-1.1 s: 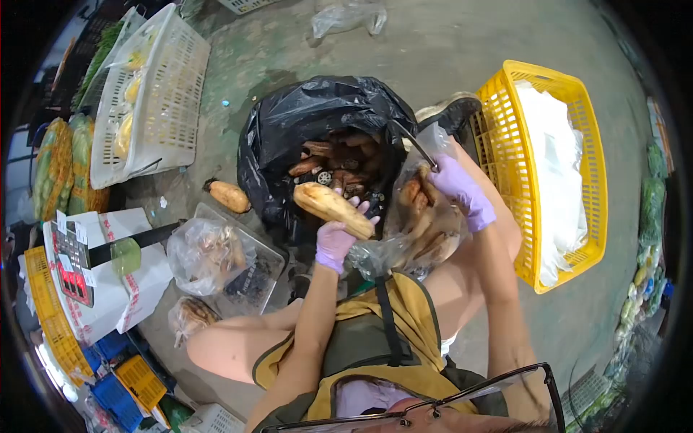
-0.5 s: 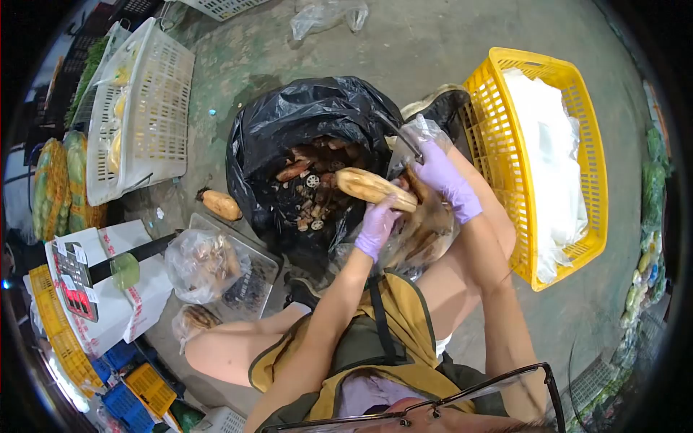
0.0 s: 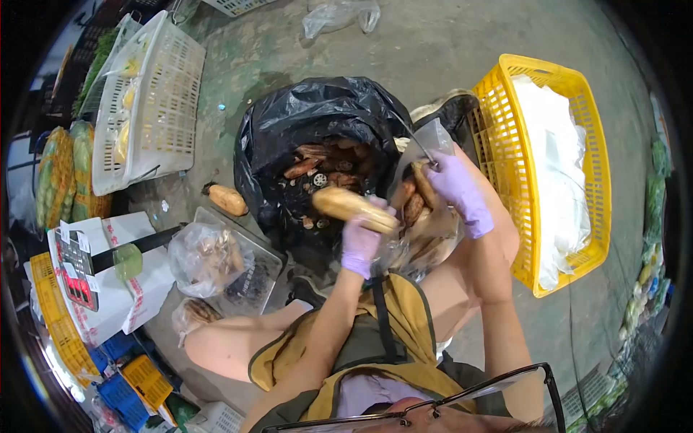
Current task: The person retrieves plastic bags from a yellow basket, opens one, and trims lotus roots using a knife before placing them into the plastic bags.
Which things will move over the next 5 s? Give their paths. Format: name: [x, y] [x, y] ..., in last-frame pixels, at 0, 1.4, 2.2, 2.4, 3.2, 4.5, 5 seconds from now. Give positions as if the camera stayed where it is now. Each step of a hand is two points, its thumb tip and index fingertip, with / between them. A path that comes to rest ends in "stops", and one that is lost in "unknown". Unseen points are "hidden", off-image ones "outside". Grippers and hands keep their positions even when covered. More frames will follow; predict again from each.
knife: [417, 143] [332, 197] [350, 230] [347, 224] [411, 158] [350, 180] [334, 205]
thick pale lotus root: [354, 210] [256, 238] [334, 223] [334, 228] [399, 213] [405, 230] [405, 230]
slender brownish lotus root: hidden hidden hidden hidden hidden [321, 208] [322, 245]
left hand: [366, 218]/[369, 199] [254, 241]/[259, 219] [345, 234]/[328, 209] [340, 242]/[328, 215] [410, 228]/[395, 197] [320, 225]/[322, 215] [328, 261]/[330, 244]
right hand: [424, 173]/[416, 155] [335, 206]/[339, 203] [372, 220]/[363, 205] [371, 217]/[363, 203] [417, 177]/[414, 172] [369, 197]/[363, 190] [354, 205]/[352, 196]

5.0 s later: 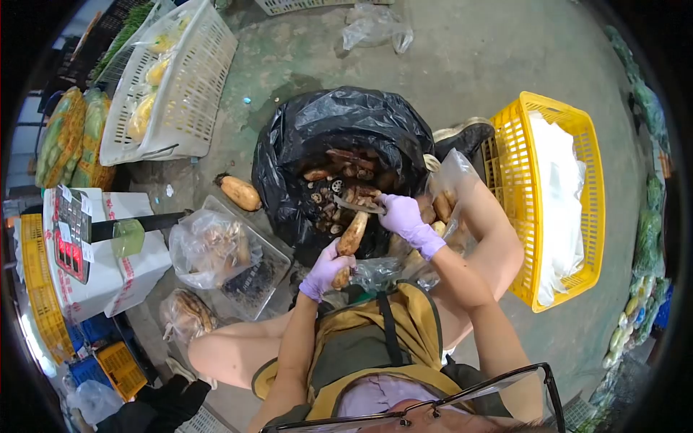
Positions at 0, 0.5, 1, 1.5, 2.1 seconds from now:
knife: [362, 207] [357, 195] [346, 222] [382, 214] [342, 216]
slender brownish lotus root: [349, 244] [340, 225] [352, 213] [339, 231] [342, 223]
left hand: [353, 260]/[355, 243] [348, 242]/[345, 229] [360, 238]/[348, 227] [357, 230]/[341, 215] [326, 213]/[336, 208]
right hand: [382, 209]/[380, 201] [368, 215]/[368, 209] [365, 230]/[369, 224] [386, 222]/[386, 220] [361, 226]/[361, 219]

